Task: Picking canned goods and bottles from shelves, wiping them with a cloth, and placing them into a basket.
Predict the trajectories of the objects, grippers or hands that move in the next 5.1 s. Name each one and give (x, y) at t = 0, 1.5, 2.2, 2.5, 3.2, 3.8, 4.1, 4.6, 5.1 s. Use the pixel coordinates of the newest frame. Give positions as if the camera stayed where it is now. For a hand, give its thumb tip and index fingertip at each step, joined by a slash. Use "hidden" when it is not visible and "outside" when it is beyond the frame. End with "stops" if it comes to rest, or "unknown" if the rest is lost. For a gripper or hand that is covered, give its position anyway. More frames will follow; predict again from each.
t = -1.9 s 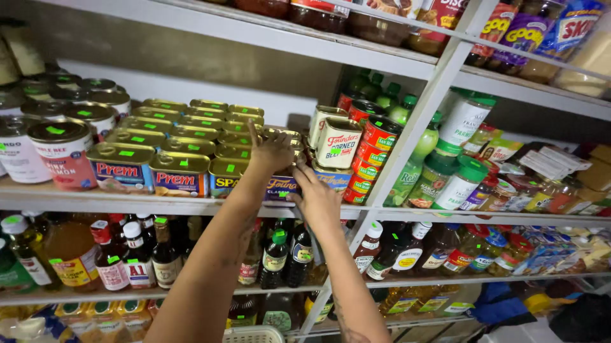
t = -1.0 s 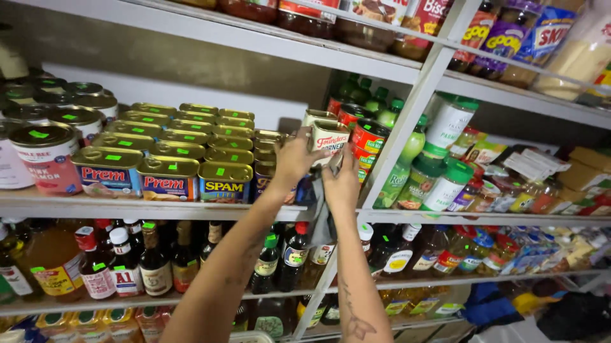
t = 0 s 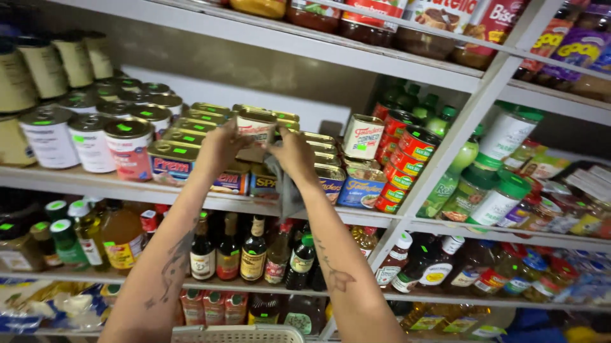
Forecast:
grey cleaning cloth: (286, 189) (309, 184) (284, 169) (362, 203) (392, 245) outside outside outside (362, 238)
white Founders corned beef can: (254, 135) (248, 124) (229, 118) stops
white Founders corned beef can: (364, 136) (285, 134) (258, 126) (267, 128) (273, 130) stops
light blue Founders meat can: (362, 188) (362, 188) (362, 188) (355, 192) (392, 200) outside outside outside hidden
left hand: (251, 144)/(240, 132) (251, 125)/(241, 102) (221, 124)/(215, 95) (263, 132)/(264, 112) (381, 214)/(385, 175) outside outside outside (332, 224)/(343, 210)
right hand: (260, 148)/(274, 134) (294, 122)/(297, 118) (260, 118)/(261, 104) (358, 162)/(359, 156) (391, 207)/(415, 191) outside outside outside (363, 243)/(369, 236)

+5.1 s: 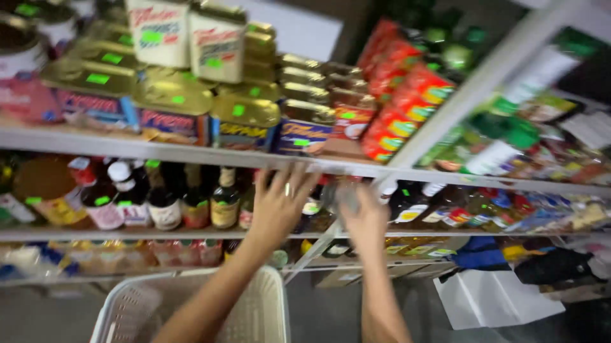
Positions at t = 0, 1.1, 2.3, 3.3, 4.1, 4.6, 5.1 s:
grey cleaning cloth: (339, 197) (396, 235) outside (333, 178) (354, 165) (353, 159) (388, 176)
red Founders meat can: (351, 116) (395, 196) (168, 336) stops
red Founders meat can: (347, 86) (347, 86) (347, 86) (347, 86) (347, 86) (349, 101) (353, 135)
left hand: (307, 186)/(321, 171) (359, 200)/(384, 178) (228, 326)/(227, 314) (270, 137)/(275, 119) (345, 160)/(341, 109) (343, 125)/(346, 97) (358, 114)/(366, 106)
right hand: (339, 203)/(347, 196) (380, 202)/(457, 193) outside/(265, 341) (317, 146)/(332, 122) (343, 123)/(349, 97) (355, 132)/(362, 94) (360, 140)/(364, 111)

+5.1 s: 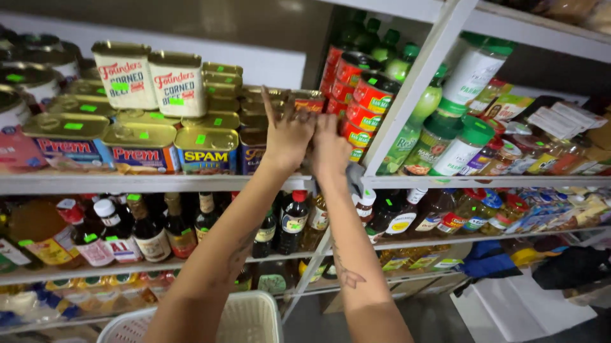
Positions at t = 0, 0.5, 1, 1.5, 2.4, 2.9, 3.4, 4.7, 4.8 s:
grey cleaning cloth: (352, 177) (289, 273) outside outside (307, 148) (339, 155) (276, 267) (228, 293) (265, 242)
red Founders meat can: (311, 143) (285, 230) outside outside hidden hidden hidden hidden hidden
red Founders meat can: (307, 102) hidden hidden hidden (303, 88) (302, 105) (285, 226) hidden hidden
left hand: (308, 123)/(314, 114) (279, 250)/(273, 202) outside (218, 340)/outside (300, 92)/(289, 95) (309, 98)/(303, 100) (253, 232)/(259, 185) (215, 278)/(208, 255) (244, 235)/(246, 215)
right hand: (321, 147)/(320, 119) (292, 252)/(307, 215) outside/(222, 341) outside/(204, 338) (299, 106)/(301, 93) (308, 114)/(316, 106) (284, 248)/(302, 209) (228, 268)/(225, 256) (268, 218)/(271, 204)

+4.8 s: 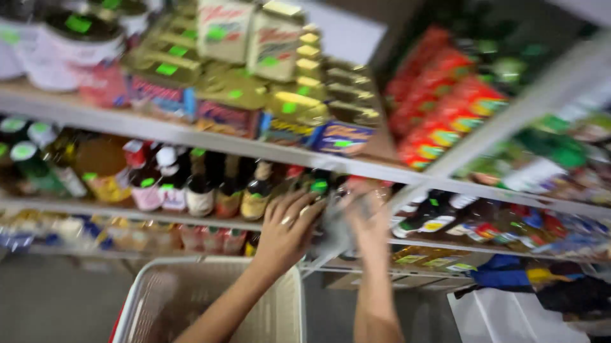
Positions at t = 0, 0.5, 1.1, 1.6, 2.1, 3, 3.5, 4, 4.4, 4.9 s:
grey cleaning cloth: (333, 229) (372, 172) (366, 131) (364, 110) (374, 117) (242, 287) (248, 303) (259, 300) (248, 305) (205, 279)
red Founders meat can: hidden hidden hidden hidden hidden hidden hidden (256, 284) (224, 287) (209, 271)
left hand: (319, 219)/(327, 199) (363, 148)/(378, 123) (399, 176)/(387, 163) (386, 160)/(383, 163) (397, 166)/(393, 160) (218, 302)/(216, 301) (224, 301)/(223, 303) (246, 297)/(241, 291) (233, 306)/(229, 283) (223, 286)/(207, 260)
right hand: (341, 205)/(345, 191) (371, 140)/(367, 128) (377, 143)/(375, 144) (358, 117)/(360, 118) (386, 122)/(372, 115) (242, 287)/(254, 273) (243, 286)/(245, 282) (255, 278)/(262, 277) (235, 304)/(231, 275) (208, 272)/(197, 248)

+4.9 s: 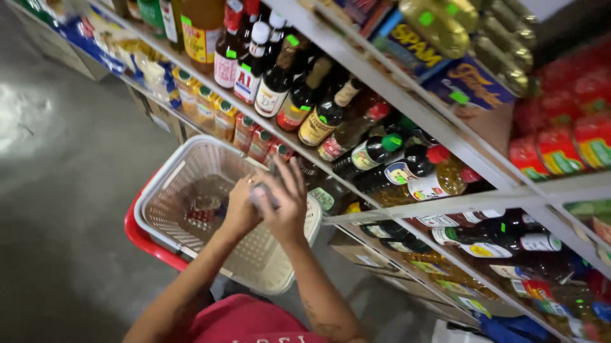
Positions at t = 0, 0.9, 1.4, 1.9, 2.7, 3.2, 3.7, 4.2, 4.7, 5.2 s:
grey cleaning cloth: (264, 194) (285, 150) (293, 184) (294, 165) (368, 179) (348, 182) (336, 181) (390, 199) (365, 189) (424, 183)
red Founders meat can: (267, 189) (254, 160) (266, 165) (282, 178) (320, 167) (319, 191) (327, 155) (357, 182) (355, 201) (386, 199)
left hand: (269, 207)/(268, 178) (245, 135)/(230, 122) (239, 120)/(255, 131) (282, 135)/(301, 137) (291, 143)/(328, 150) (319, 165)/(312, 181) (308, 128)/(331, 134) (339, 144)/(351, 151) (366, 217)/(374, 173) (401, 220)/(387, 183)
right hand: (269, 190)/(270, 165) (285, 151)/(299, 136) (287, 164)/(293, 149) (294, 165)/(309, 143) (358, 198)/(360, 187) (362, 168)/(352, 164) (325, 205)/(326, 193) (378, 197)/(397, 197) (379, 185)/(380, 180) (443, 194)/(434, 181)

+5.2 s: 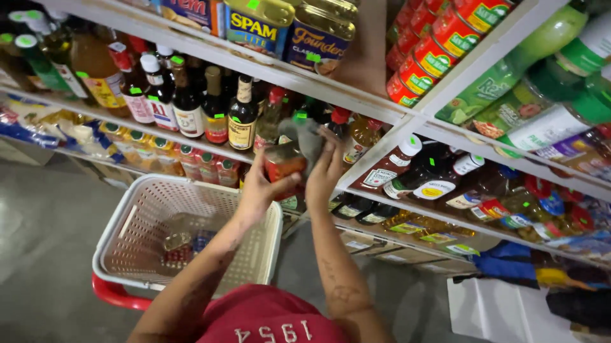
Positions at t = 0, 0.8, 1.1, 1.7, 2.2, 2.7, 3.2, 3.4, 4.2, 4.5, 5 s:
grey cleaning cloth: (305, 141) (307, 134) (254, 151) (244, 137) (236, 144) (337, 202) (372, 90) (365, 97) (380, 68) (375, 71) (361, 103)
red Founders meat can: (284, 167) (256, 152) (251, 164) (232, 146) (259, 132) (320, 165) (381, 49) (371, 52) (384, 35) (378, 36) (373, 31)
left hand: (301, 179)/(282, 153) (254, 155)/(243, 144) (262, 188)/(250, 157) (242, 147)/(236, 135) (243, 146)/(254, 143) (309, 192)/(322, 141) (341, 89)/(380, 48) (343, 99)/(368, 65) (366, 78)/(374, 43) (354, 84)/(364, 47) (390, 47)/(359, 51)
right hand: (323, 143)/(314, 136) (308, 146)/(317, 138) (253, 131)/(251, 129) (250, 155)/(247, 135) (234, 165)/(237, 153) (318, 191)/(355, 132) (370, 80)/(414, 53) (370, 82)/(404, 57) (376, 91)/(389, 40) (370, 90)/(399, 36) (362, 74)/(377, 67)

